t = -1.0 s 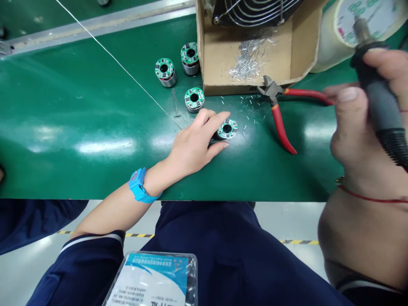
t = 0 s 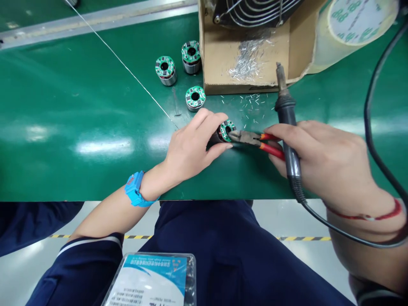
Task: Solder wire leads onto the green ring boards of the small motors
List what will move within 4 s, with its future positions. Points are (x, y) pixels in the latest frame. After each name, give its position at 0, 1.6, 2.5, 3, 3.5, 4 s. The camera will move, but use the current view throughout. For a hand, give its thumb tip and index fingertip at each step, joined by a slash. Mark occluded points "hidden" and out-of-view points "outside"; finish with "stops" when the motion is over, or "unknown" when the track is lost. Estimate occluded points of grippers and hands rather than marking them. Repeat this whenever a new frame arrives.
soldering iron: (288, 132) (324, 93) (298, 146) (326, 145) (305, 139) (297, 139)
red-handled cutters: (256, 140) (276, 93) stops
solder wire: (134, 78) (83, 16) (41, 24) (47, 16) (77, 41) (86, 42)
small motor with green ring board: hidden (149, 104) (192, 130) (233, 141) (239, 160) (237, 158)
left hand: (224, 143)/(226, 123) (144, 110)/(151, 92) (193, 140)/(196, 120) (233, 157)/(239, 127) (225, 175)/(255, 142) (230, 169)/(239, 147)
right hand: (268, 146)/(269, 131) (288, 104)/(326, 59) (259, 143)/(277, 99) (253, 148)/(304, 83) (246, 143)/(239, 99) (246, 144)/(245, 112)

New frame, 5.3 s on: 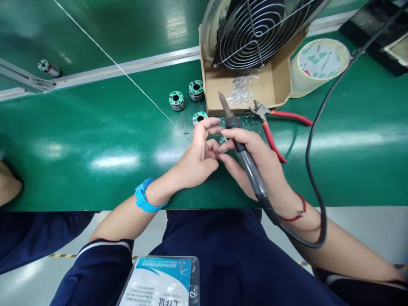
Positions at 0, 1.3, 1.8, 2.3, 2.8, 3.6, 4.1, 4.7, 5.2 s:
soldering iron: (245, 157) (292, 157) (291, 153) (291, 141) (292, 132) (300, 109) (323, 112) (343, 139) (282, 142)
red-handled cutters: (265, 116) (265, 116) (265, 116) (265, 116) (258, 150) (271, 109) (276, 111) stops
solder wire: (131, 79) (155, 102) (155, 105) (152, 98) (153, 102) (78, 30) (58, 41) (80, 67) (120, 95)
small motor with green ring board: (224, 142) (230, 142) (230, 141) (231, 142) (230, 148) (172, 57) (140, 47) (118, 43) (118, 43)
small motor with green ring board: (177, 100) (177, 100) (177, 100) (177, 100) (177, 100) (177, 100) (177, 100) (189, 123) (233, 159)
left hand: (216, 161)/(221, 124) (219, 146)/(228, 129) (222, 145)/(229, 131) (224, 149)/(234, 131) (233, 155)/(233, 138) (184, 57)/(172, 56) (151, 56)/(138, 38) (196, 137)/(194, 115) (241, 177)/(238, 151)
right hand: (223, 156)/(219, 135) (285, 151)/(280, 141) (287, 150)/(277, 142) unknown

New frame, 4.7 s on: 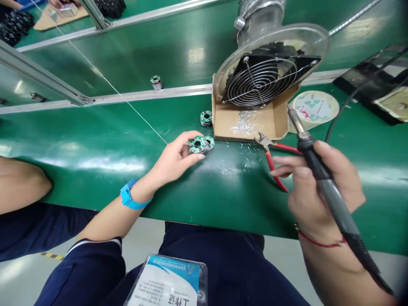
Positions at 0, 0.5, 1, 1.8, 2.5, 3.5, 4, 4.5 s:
soldering iron: (324, 178) (274, 174) (268, 180) (274, 172) (256, 177) (284, 174) (301, 172) (317, 171)
solder wire: (124, 99) (149, 121) (155, 126) (154, 119) (150, 116) (185, 130) (172, 133) (171, 128)
small motor with green ring board: (198, 145) (231, 183) (233, 187) (235, 182) (233, 170) stops
left hand: (203, 157)/(203, 138) (238, 199)/(238, 175) (239, 205)/(237, 177) (238, 196)/(239, 172) (207, 167)/(214, 161) (220, 168)/(232, 165) (229, 173)/(235, 161) (228, 174)/(236, 162)
right hand: (288, 169)/(311, 145) (236, 173)/(238, 144) (236, 175)/(234, 151) (241, 173)/(249, 146) (243, 175)/(235, 154) (282, 174)/(274, 165) unknown

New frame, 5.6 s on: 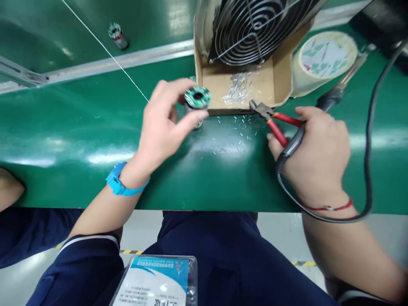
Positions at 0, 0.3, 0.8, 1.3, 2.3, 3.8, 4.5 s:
soldering iron: (319, 110) (311, 121) (310, 119) (345, 136) (276, 157) (272, 143) (296, 158)
solder wire: (112, 58) (70, 10) (33, 36) (100, 71) (116, 100) (124, 88) (133, 103)
small motor with green ring board: (197, 99) (156, 23) (136, 30) stops
small motor with green ring board: (117, 36) (117, 36) (94, 39) (165, 122) (228, 168) (228, 141) (227, 142)
left hand: (207, 109)/(196, 88) (163, 41)/(158, 27) (105, 32)/(92, 27) (171, 132)/(171, 116) (240, 190)/(236, 160) (215, 149)/(218, 144) (202, 150)/(206, 154)
right hand: (266, 139)/(293, 112) (281, 126)/(290, 109) (286, 123)/(291, 105) (301, 126)/(321, 100) (232, 159)/(236, 132) (236, 144)/(249, 121) (290, 155)/(281, 144)

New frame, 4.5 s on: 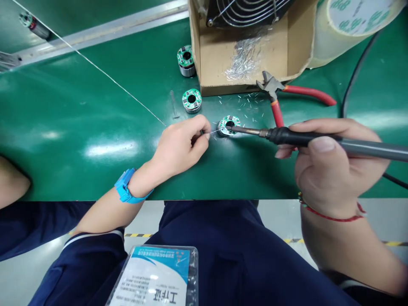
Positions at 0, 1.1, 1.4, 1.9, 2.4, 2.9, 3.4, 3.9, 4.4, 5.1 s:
soldering iron: (312, 140) (324, 113) (327, 107) (302, 115) (334, 77) (331, 96) (311, 101) (336, 104) (308, 133) (295, 131)
red-handled cutters: (275, 90) (275, 90) (275, 90) (258, 136) (282, 89) (278, 88) stops
solder wire: (115, 82) (129, 79) (128, 76) (127, 80) (89, 38) outside (8, 12) (31, 13) (72, 58) (91, 64)
small motor with green ring board: (229, 127) (229, 127) (225, 128) (220, 133) (195, 83) outside outside stops
small motor with green ring board: hidden hidden hidden hidden outside outside outside (155, 109) (243, 151) (246, 149)
left hand: (201, 136)/(205, 141) (223, 136)/(227, 108) (222, 139)/(232, 121) (228, 144)/(229, 124) (212, 106)/(202, 80) (150, 10)/outside (82, 2)/outside (161, 125)/(164, 108) (235, 169)/(238, 139) (240, 164)/(242, 140)

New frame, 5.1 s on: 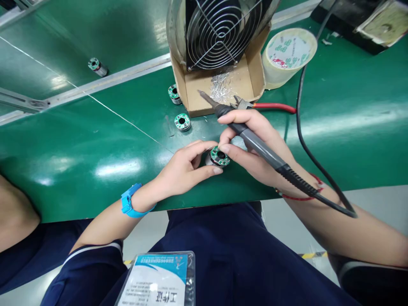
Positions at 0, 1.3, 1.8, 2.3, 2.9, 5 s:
soldering iron: (254, 142) (269, 146) (265, 142) (303, 116) (273, 127) hidden
red-handled cutters: (249, 106) (249, 106) (249, 106) (249, 106) (243, 144) (242, 114)
solder wire: (112, 110) (139, 105) (138, 113) (138, 107) (140, 114) (82, 70)
small motor with green ring board: (219, 157) (210, 140) (211, 140) (213, 139) (210, 144) (145, 91)
left hand: (224, 170)/(224, 150) (203, 142)/(209, 135) (211, 142)/(217, 130) (214, 145)/(220, 129) (221, 150)/(217, 135) (172, 96)/(163, 83)
right hand: (221, 149)/(218, 123) (269, 143)/(261, 135) (267, 141)/(256, 132) (284, 113)/(282, 86) (257, 154)/(250, 134) unknown

